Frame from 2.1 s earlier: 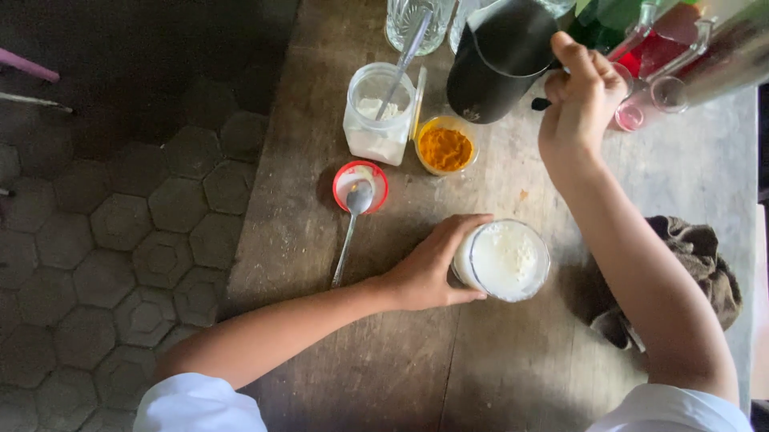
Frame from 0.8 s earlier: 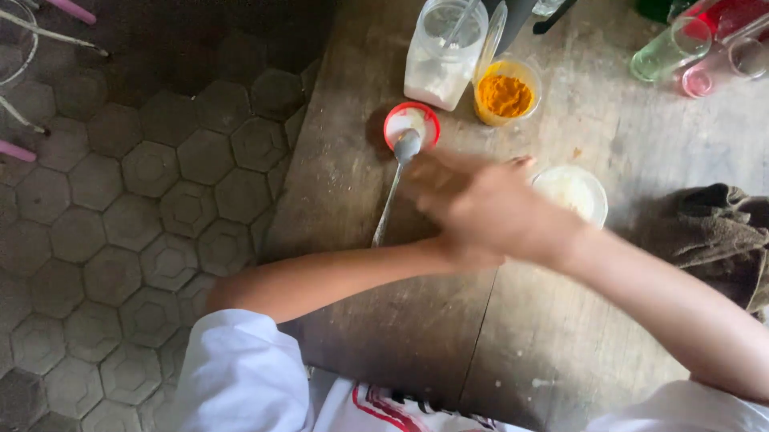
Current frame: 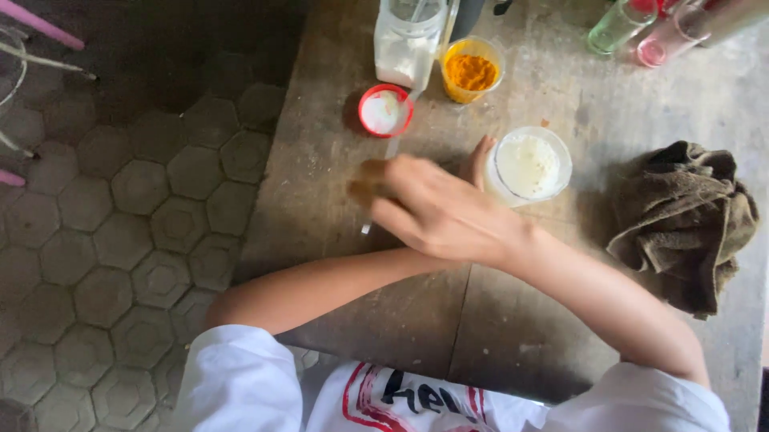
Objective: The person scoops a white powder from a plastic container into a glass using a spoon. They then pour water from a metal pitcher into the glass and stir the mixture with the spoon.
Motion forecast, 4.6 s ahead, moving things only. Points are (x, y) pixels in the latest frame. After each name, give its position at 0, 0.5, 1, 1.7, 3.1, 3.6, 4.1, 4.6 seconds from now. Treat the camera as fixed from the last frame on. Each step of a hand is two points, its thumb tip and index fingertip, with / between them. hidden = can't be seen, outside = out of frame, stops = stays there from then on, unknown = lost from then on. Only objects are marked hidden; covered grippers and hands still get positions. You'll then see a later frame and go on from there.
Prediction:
long metal spoon: (389, 156) (635, 166) (555, 169) (536, 173) (544, 176) (546, 167) (535, 159) (532, 169)
left hand: (471, 229)/(464, 231) (491, 223)/(495, 131) (491, 223)/(496, 144) stops
right hand: (374, 212)/(372, 206) (714, 184)/(644, 148) (591, 164)/(572, 155) (571, 168)/(547, 161) (583, 160)/(558, 176) (575, 156)/(565, 171) (562, 153)/(547, 153) (564, 156)/(544, 163)

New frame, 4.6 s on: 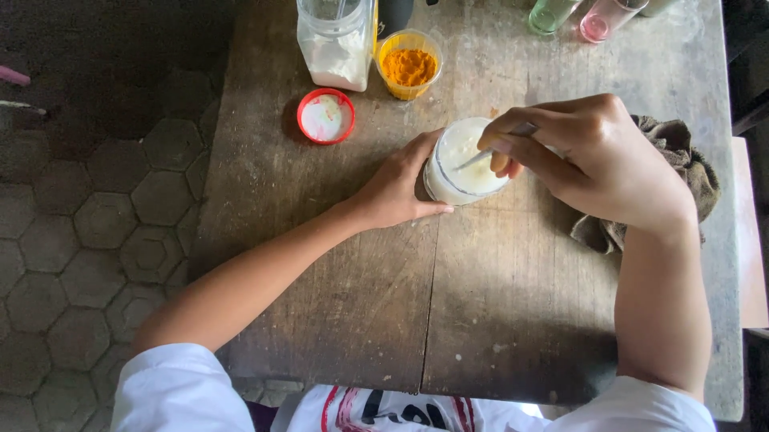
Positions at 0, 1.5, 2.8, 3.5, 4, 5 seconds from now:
long metal spoon: (483, 154) (513, 169) (523, 202) (512, 209) (518, 191) (533, 188)
right hand: (504, 135)/(486, 145) (558, 186)/(525, 170) (579, 303)/(568, 263) (559, 308)/(551, 270) (594, 282)/(572, 246) (602, 262)/(578, 223)

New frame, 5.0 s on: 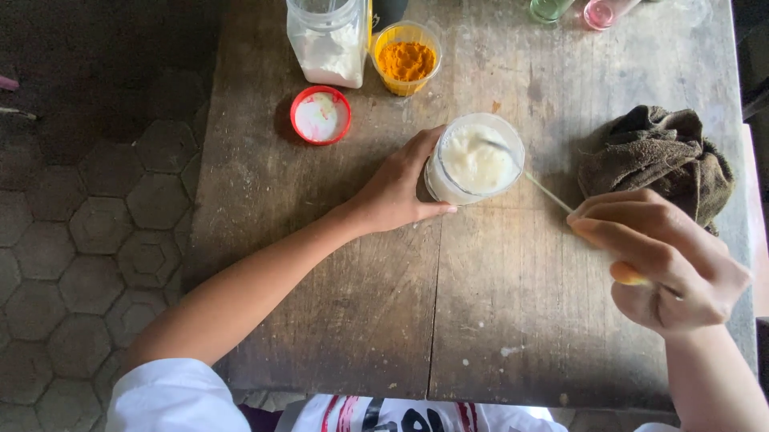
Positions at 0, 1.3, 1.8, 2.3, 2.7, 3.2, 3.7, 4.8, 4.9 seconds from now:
long metal spoon: (543, 190) (545, 189) (511, 176) (501, 168) (509, 169) (545, 174) (515, 178) (504, 155) (494, 150)
right hand: (620, 269)/(592, 226) (620, 191)/(572, 194) (547, 182)/(527, 189) (538, 179)/(517, 176) (535, 189)/(522, 183) (595, 171)/(563, 172) (552, 183)/(527, 175) (520, 132)/(506, 152) (517, 125)/(503, 151)

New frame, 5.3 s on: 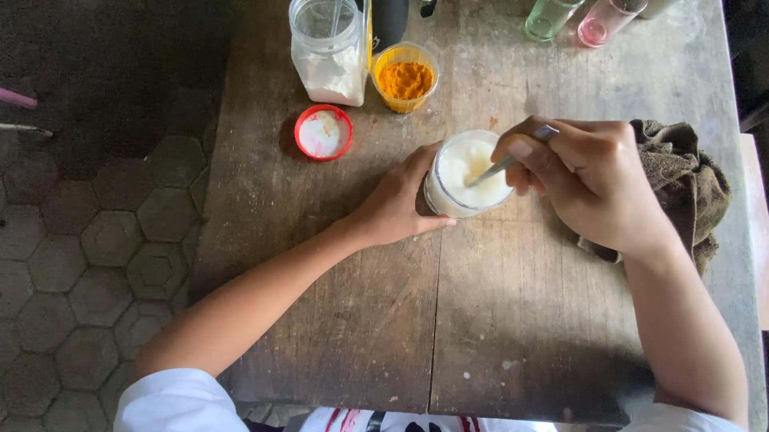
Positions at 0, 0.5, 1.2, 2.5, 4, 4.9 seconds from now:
long metal spoon: (501, 164) (496, 154) (506, 170) (504, 158) (517, 141) (498, 166)
right hand: (518, 142)/(502, 163) (519, 133)/(497, 152) (518, 145)/(509, 171) (521, 138)/(525, 171) (560, 87)/(531, 121) (511, 140)/(524, 187)

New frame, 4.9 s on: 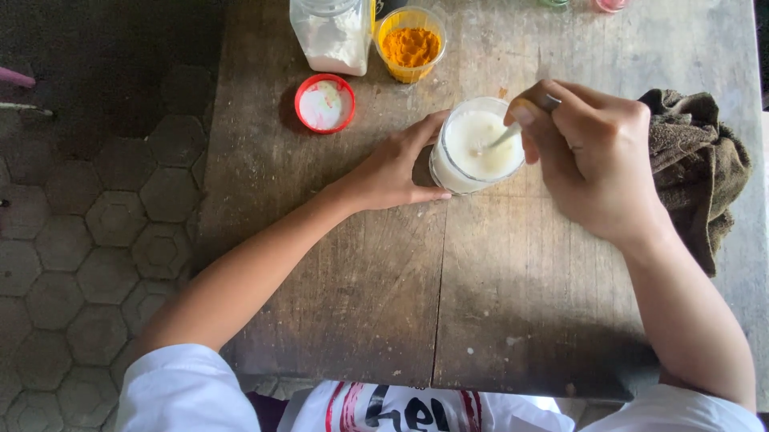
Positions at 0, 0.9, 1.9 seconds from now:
long metal spoon: (509, 132) (503, 124) (513, 113)
right hand: (525, 103)/(536, 154) (524, 95)/(503, 120) (536, 80)/(510, 108)

